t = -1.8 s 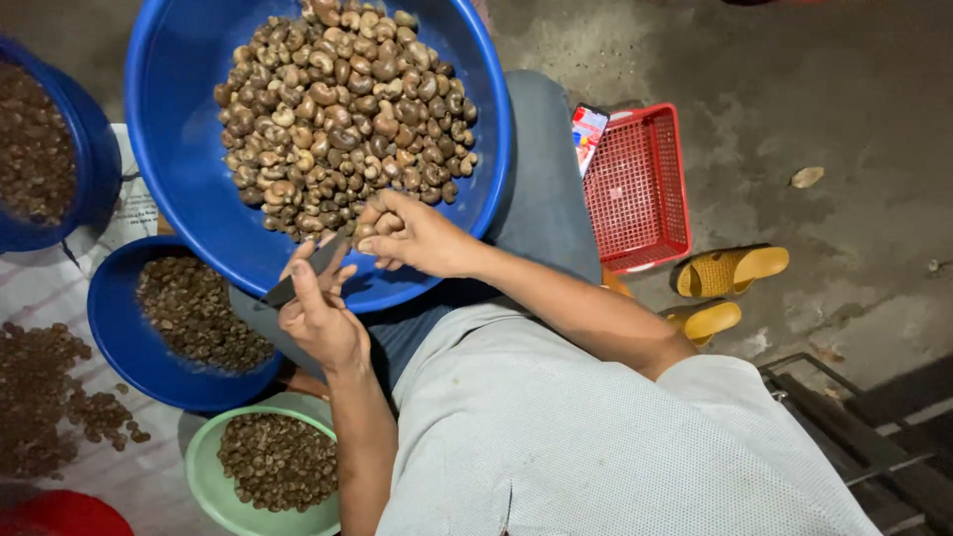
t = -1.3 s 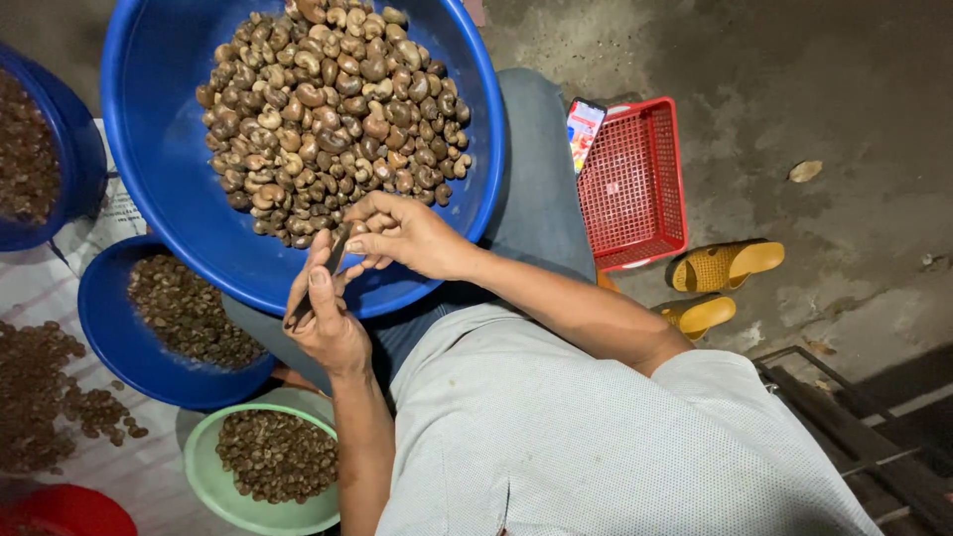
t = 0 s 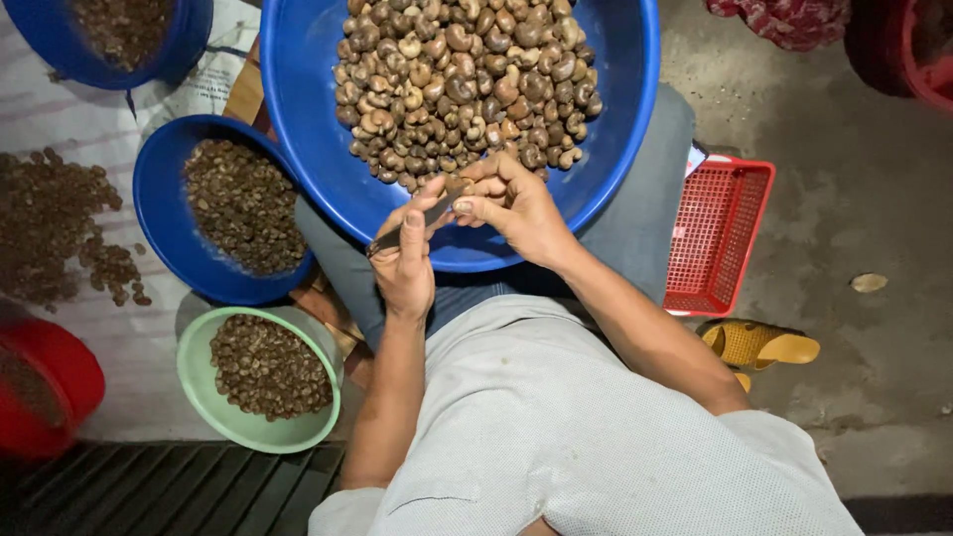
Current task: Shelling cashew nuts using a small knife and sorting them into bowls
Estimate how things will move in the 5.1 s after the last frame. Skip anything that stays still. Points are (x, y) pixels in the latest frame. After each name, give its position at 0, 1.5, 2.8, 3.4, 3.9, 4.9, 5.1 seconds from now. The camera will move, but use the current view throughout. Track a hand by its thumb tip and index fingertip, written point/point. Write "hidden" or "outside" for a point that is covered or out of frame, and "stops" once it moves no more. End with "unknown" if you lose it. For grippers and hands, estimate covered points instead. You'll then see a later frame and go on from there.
small dark knife: (418, 219) (398, 225) (405, 231) (412, 234) (409, 239) (392, 239) (395, 237)
left hand: (413, 211)/(432, 200) (402, 213)/(414, 204) (408, 220)/(420, 206) (416, 221)/(429, 209) (427, 220)/(430, 208) (411, 228)/(407, 212) (413, 228)/(407, 207)
right hand: (462, 204)/(464, 173) (463, 210)/(462, 178) (466, 196)/(457, 182) (461, 209)/(455, 178) (460, 215)/(460, 182) (683, 249)/(684, 257) (690, 250)/(705, 249)

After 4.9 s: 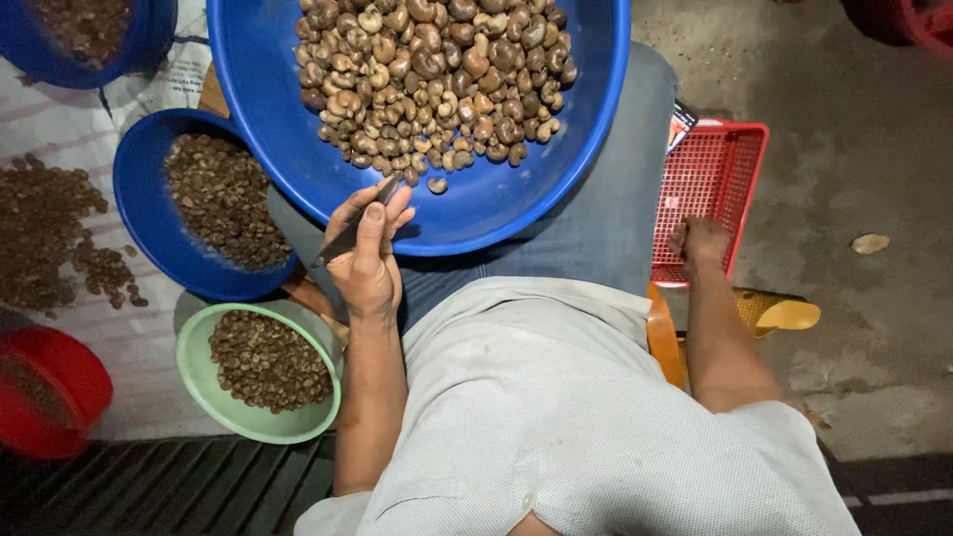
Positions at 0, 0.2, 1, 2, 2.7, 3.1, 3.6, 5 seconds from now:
small dark knife: (357, 222) (361, 220) (375, 235) (358, 223) (366, 204) (367, 208) (347, 218) (351, 225)
left hand: (377, 209)/(371, 194) (379, 210)/(372, 189) (392, 216)/(402, 196) (371, 204)/(377, 181) (377, 191)/(385, 167) (386, 187)/(393, 169) (370, 191)/(382, 172) (374, 194)/(387, 174)
right hand: (672, 216)/(674, 225) (678, 217)/(694, 215) (494, 131)/(473, 110) (427, 156)/(425, 152) (421, 176)/(412, 154) stops

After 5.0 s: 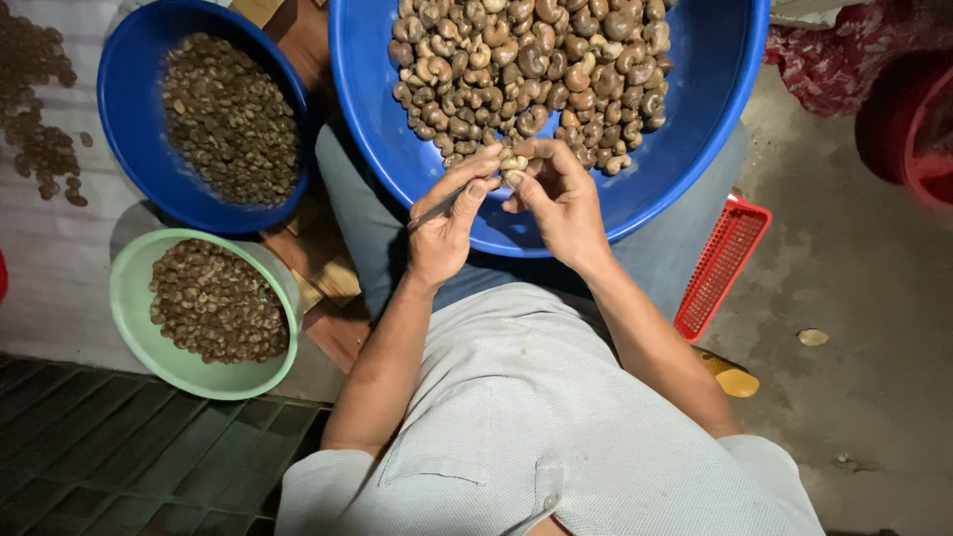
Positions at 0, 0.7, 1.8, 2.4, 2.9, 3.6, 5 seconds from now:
small dark knife: (445, 204) (445, 210) (474, 198) (471, 200) (470, 205) (451, 206) (457, 203)
left hand: (483, 180)/(499, 164) (489, 186)/(503, 169) (499, 186)/(513, 174) (504, 187)/(510, 166) (496, 189)/(508, 172) (491, 185)/(504, 167) (501, 188)/(514, 171)
right hand: (514, 174)/(517, 150) (523, 171)/(524, 147) (708, 257)/(707, 262) (778, 180)/(790, 166) (562, 140)/(555, 136) (520, 177)/(511, 153) (531, 174)/(524, 142)

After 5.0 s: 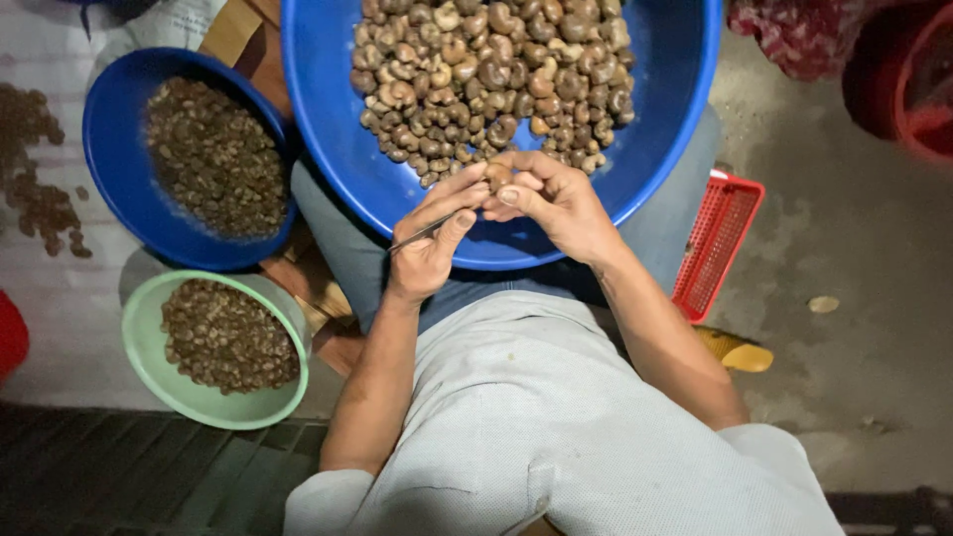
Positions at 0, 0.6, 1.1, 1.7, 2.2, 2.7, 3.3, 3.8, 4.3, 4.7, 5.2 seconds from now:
small dark knife: (429, 229) (445, 214) (443, 216) (464, 217) (459, 225) (457, 225) (450, 222) (446, 222) (448, 219) (463, 218) (475, 220)
left hand: (471, 210)/(482, 191) (471, 202)/(482, 185) (466, 204)/(475, 182) (487, 204)/(495, 182) (489, 200)/(495, 177) (488, 202)/(494, 178) (480, 197)/(487, 174) (472, 196)/(481, 172) (477, 195)/(488, 178) (490, 200)/(500, 183) (498, 204)/(508, 189)
right hand: (501, 191)/(492, 159) (497, 203)/(504, 164) (512, 201)/(511, 168) (519, 185)/(497, 167) (527, 177)/(497, 185) (531, 179)/(498, 171) (529, 181)/(499, 174) (528, 180)/(500, 174) (514, 201)/(509, 164) (738, 194)/(733, 192) (764, 201)/(776, 186)

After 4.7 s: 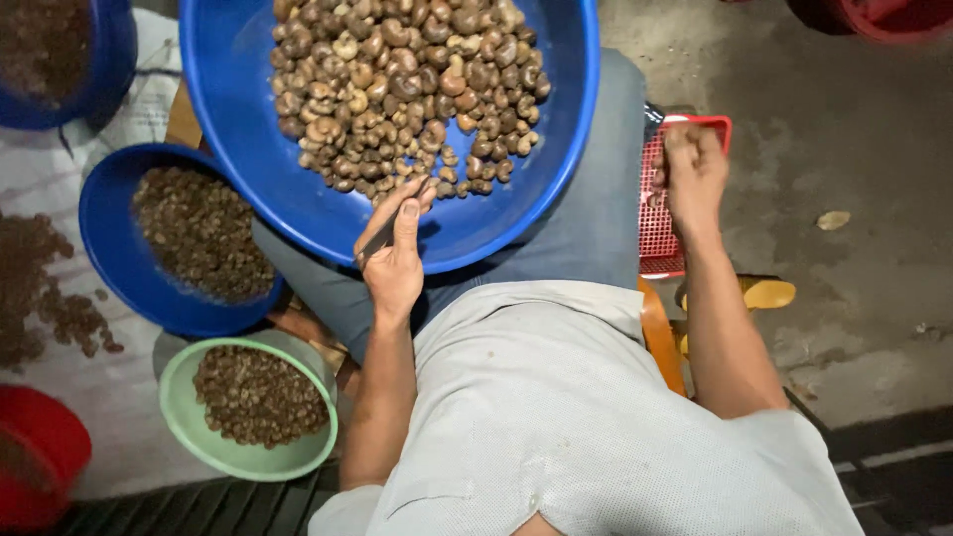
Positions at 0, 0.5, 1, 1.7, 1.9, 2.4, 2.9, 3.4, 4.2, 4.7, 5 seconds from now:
small dark knife: (390, 226) (400, 225) (386, 232) (373, 241) (372, 242) (372, 243) (366, 228) (391, 226) (396, 214) stops
left hand: (410, 203)/(417, 184) (417, 204)/(425, 188) (404, 211)/(414, 192) (400, 212)/(405, 193) (400, 213)/(404, 191) (401, 212)/(411, 194) (388, 213)/(398, 194) (410, 203)/(420, 189) (414, 191)/(420, 178) stops
right hand: (670, 131)/(667, 130) (698, 130)/(707, 112) (483, 83)/(476, 74) (429, 191)/(404, 170) (431, 194)/(406, 174) (425, 200)/(407, 176) (437, 200)/(441, 178) (676, 78)/(684, 59) (634, 129)/(656, 95) (685, 94)/(679, 74) (669, 43)/(664, 19)

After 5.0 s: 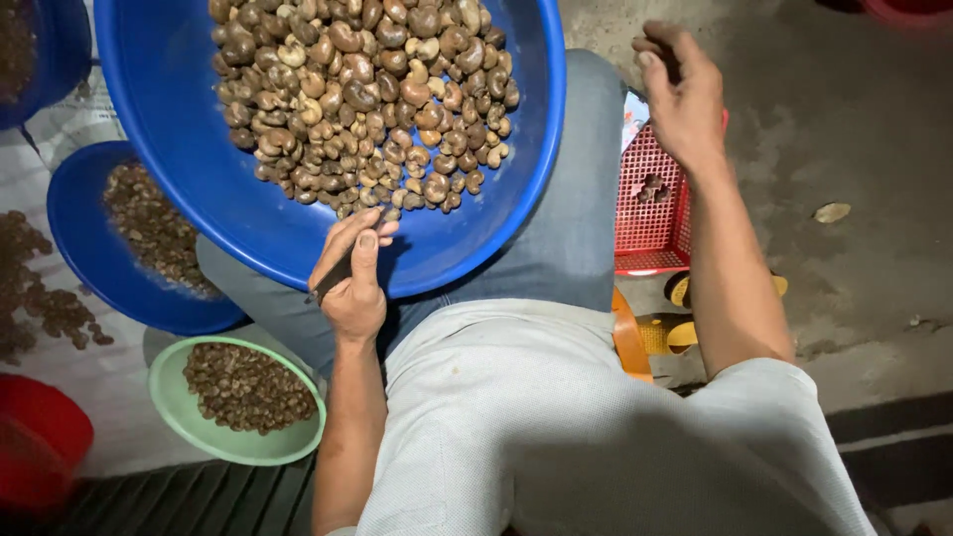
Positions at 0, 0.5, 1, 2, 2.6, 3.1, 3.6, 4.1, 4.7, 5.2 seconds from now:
small dark knife: (345, 259) (344, 262) (346, 270) (328, 257) (331, 264) (314, 261) (316, 261) (316, 266) stops
left hand: (369, 237)/(378, 219) (361, 239)/(372, 216) (369, 242)/(377, 225) (338, 235)/(341, 207) (348, 241)/(350, 216) (319, 245)/(329, 216) (322, 248)/(332, 221) stops
right hand: (651, 57)/(645, 29) (481, 128)/(473, 114) (440, 141)/(441, 137) (369, 247)/(367, 201) (374, 221)/(372, 203) (371, 231)/(369, 209) (369, 234)/(370, 208) (369, 232)/(369, 208) stops

